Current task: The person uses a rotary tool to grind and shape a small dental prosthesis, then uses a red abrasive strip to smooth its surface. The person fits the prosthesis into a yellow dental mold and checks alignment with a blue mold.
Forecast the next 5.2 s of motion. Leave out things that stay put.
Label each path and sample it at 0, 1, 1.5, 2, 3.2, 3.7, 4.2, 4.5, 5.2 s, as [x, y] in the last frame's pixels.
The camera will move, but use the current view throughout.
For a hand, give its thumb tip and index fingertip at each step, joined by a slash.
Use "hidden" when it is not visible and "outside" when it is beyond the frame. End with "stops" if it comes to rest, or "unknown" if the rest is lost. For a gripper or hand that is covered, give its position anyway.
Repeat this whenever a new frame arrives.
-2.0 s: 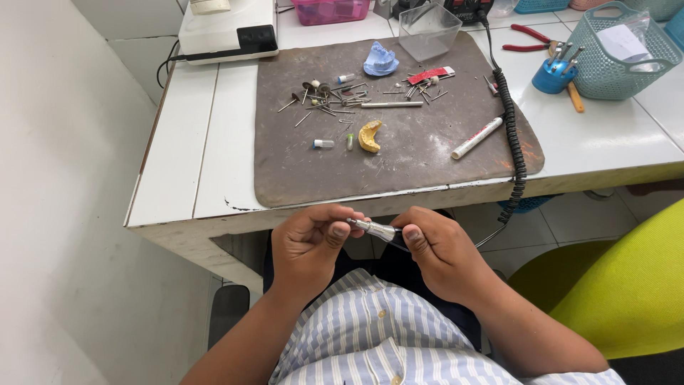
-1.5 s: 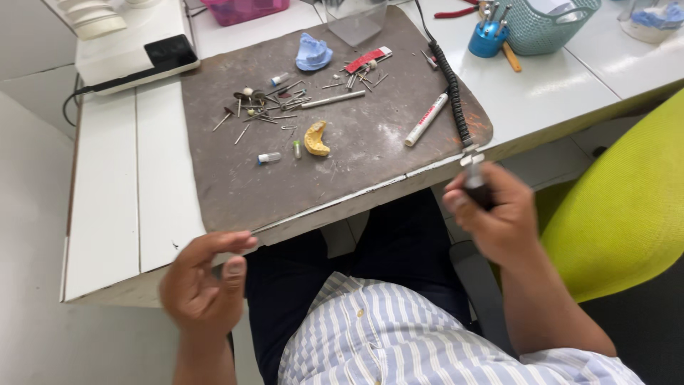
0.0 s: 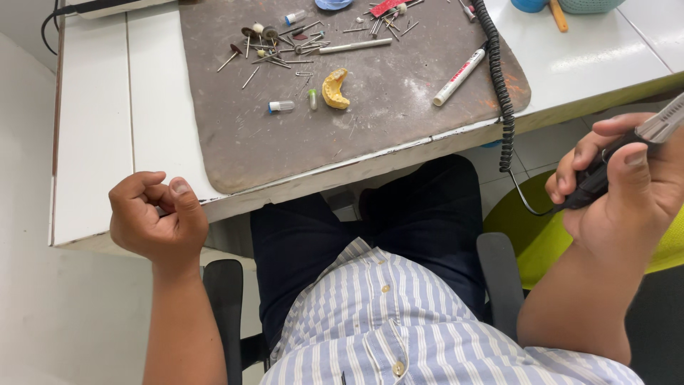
black and silver rotary handpiece: [620, 155] outside outside outside outside outside [497, 44] outside outside
small ivory dental prosthesis: hidden hidden hidden [326, 45] [333, 10] [352, 36] [341, 38] [341, 36] outside
white marker pen: [460, 77] [460, 77] [460, 77] [460, 77] [460, 77] [460, 77] [468, 66] outside outside
yellow dental mold: [333, 89] [333, 89] [327, 80] [332, 63] [319, 69] stops
left hand: [175, 176]/[157, 178] [347, 96]/[338, 40] [326, 59]/[318, 57] [325, 48]/[318, 44] [337, 18]/[330, 3] [345, 44]/[343, 30] [337, 51]/[335, 39] [337, 48]/[334, 37] [317, 4]/outside
right hand: [632, 164]/[605, 155] outside outside outside outside outside [495, 70]/[484, 59] outside outside

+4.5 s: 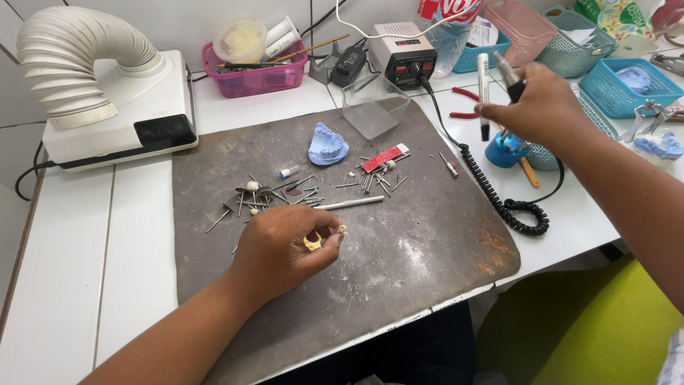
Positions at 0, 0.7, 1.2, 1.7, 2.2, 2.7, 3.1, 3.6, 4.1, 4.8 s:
black and silver rotary handpiece: [515, 86] [380, 171] [369, 209] [367, 187] [371, 147] [369, 201] [369, 201] [383, 173] [422, 139] [414, 208]
small ivory dental prosthesis: [341, 229] [322, 198] [327, 216] [320, 214] [319, 221] [322, 227] [324, 226] [320, 216] [315, 212] [315, 219]
white marker pen: [484, 94] [478, 107] stops
left hand: [337, 240]/[335, 230] [320, 206]/[315, 194] [326, 227]/[323, 206] [320, 225]/[317, 217] [319, 231]/[309, 221] [326, 239]/[313, 224] [326, 237]/[316, 223] [318, 227]/[315, 217] [315, 221]/[312, 214] [314, 229]/[309, 219]
right hand: [481, 108]/[516, 88] [342, 193]/[343, 177] [341, 227]/[337, 208] [354, 213]/[348, 181] [363, 158]/[358, 136] [339, 230]/[367, 201] [358, 220]/[369, 198] [393, 168]/[367, 155] [404, 137]/[382, 119] [381, 214]/[377, 201]

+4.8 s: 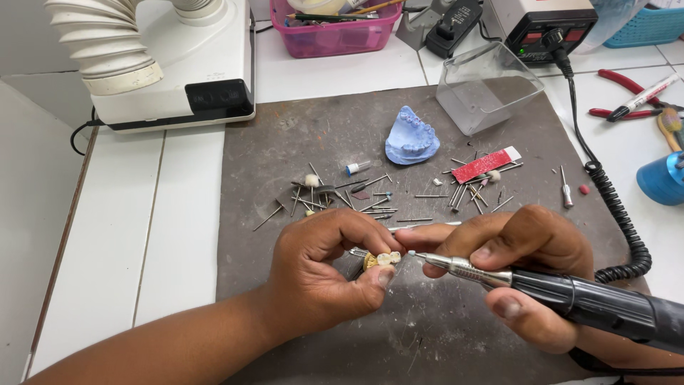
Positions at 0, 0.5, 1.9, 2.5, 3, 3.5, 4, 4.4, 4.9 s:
black and silver rotary handpiece: [561, 296] [553, 313] [551, 312] [549, 322] [548, 320] [550, 317] [552, 323] stops
small ivory dental prosthesis: [388, 258] [394, 276] [396, 281] stops
left hand: [385, 271]/[379, 256] [389, 288]/[387, 268] [390, 295]/[387, 273] stops
right hand: [500, 291]/[491, 260] [488, 305]/[480, 271] [498, 316]/[483, 282] [486, 315]/[475, 287] [484, 313]/[475, 287] [492, 315]/[479, 284] [485, 319]/[474, 291] [490, 315]/[473, 291] [482, 320]/[473, 290]

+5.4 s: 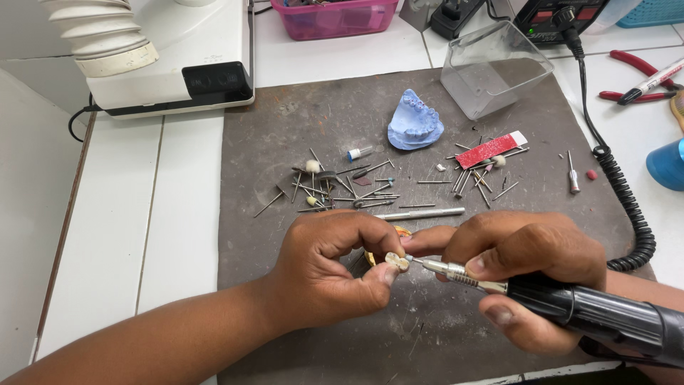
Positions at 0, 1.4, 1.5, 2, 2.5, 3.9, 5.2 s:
black and silver rotary handpiece: [556, 299] [554, 299] [553, 300] [556, 305] [557, 311] [557, 308] [549, 321]
left hand: [388, 271]/[391, 258] [388, 270]/[393, 258] [389, 270]/[394, 258] [389, 270]/[394, 258] [391, 268]/[398, 255] [397, 275]/[395, 258] [392, 255]/[405, 248]
right hand: [489, 294]/[480, 262] [485, 294]/[476, 264] [482, 295]/[473, 266] [482, 297]/[476, 267] [489, 306]/[485, 266] [487, 299]/[479, 265] [485, 309]/[486, 268]

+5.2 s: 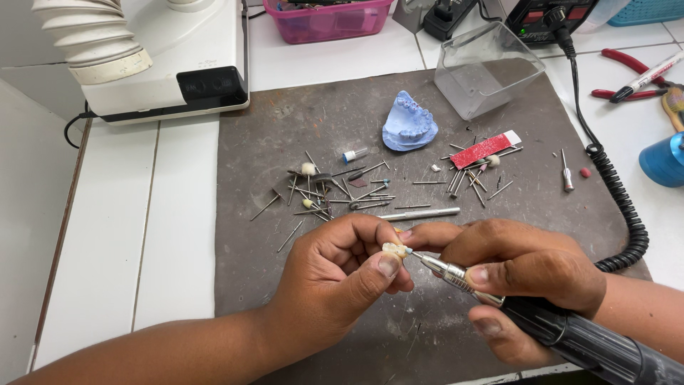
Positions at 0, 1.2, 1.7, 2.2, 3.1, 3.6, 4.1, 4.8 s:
black and silver rotary handpiece: [543, 323] [544, 326] [547, 320] [545, 323] [553, 323] [553, 329] [552, 327] [559, 317]
small ivory dental prosthesis: [393, 250] [394, 257] [394, 257] [393, 259] [395, 265] [395, 265] [396, 272] [399, 271]
left hand: [387, 258]/[401, 250] [391, 268]/[400, 253] [390, 270]/[400, 252] [391, 272]/[398, 251] [391, 284]/[394, 263] [391, 282]/[396, 263] [396, 291]/[387, 267] [396, 288]/[391, 265]
right hand: [480, 312]/[480, 270] [476, 317]/[480, 276] [481, 314]/[477, 271] [480, 314]/[475, 275] [486, 309]/[483, 281] [485, 317]/[476, 286] [484, 315]/[477, 288] [490, 307]/[482, 272]

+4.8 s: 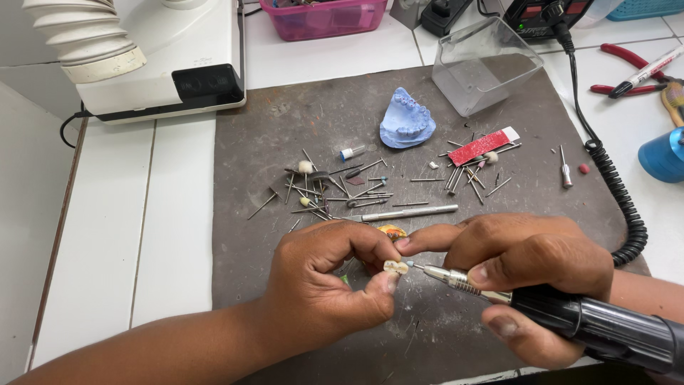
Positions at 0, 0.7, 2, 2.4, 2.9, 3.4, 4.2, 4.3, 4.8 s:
black and silver rotary handpiece: [556, 312] [547, 337] [551, 330] [550, 328] [549, 336] [551, 337] [551, 331] [550, 337] [551, 337]
left hand: [392, 285]/[387, 261] [396, 293]/[378, 274] stops
right hand: [486, 303]/[478, 268] [476, 325]/[470, 292] [480, 315]/[473, 287] [479, 315]/[471, 287] [478, 325]/[472, 296] [481, 324]/[473, 294] stops

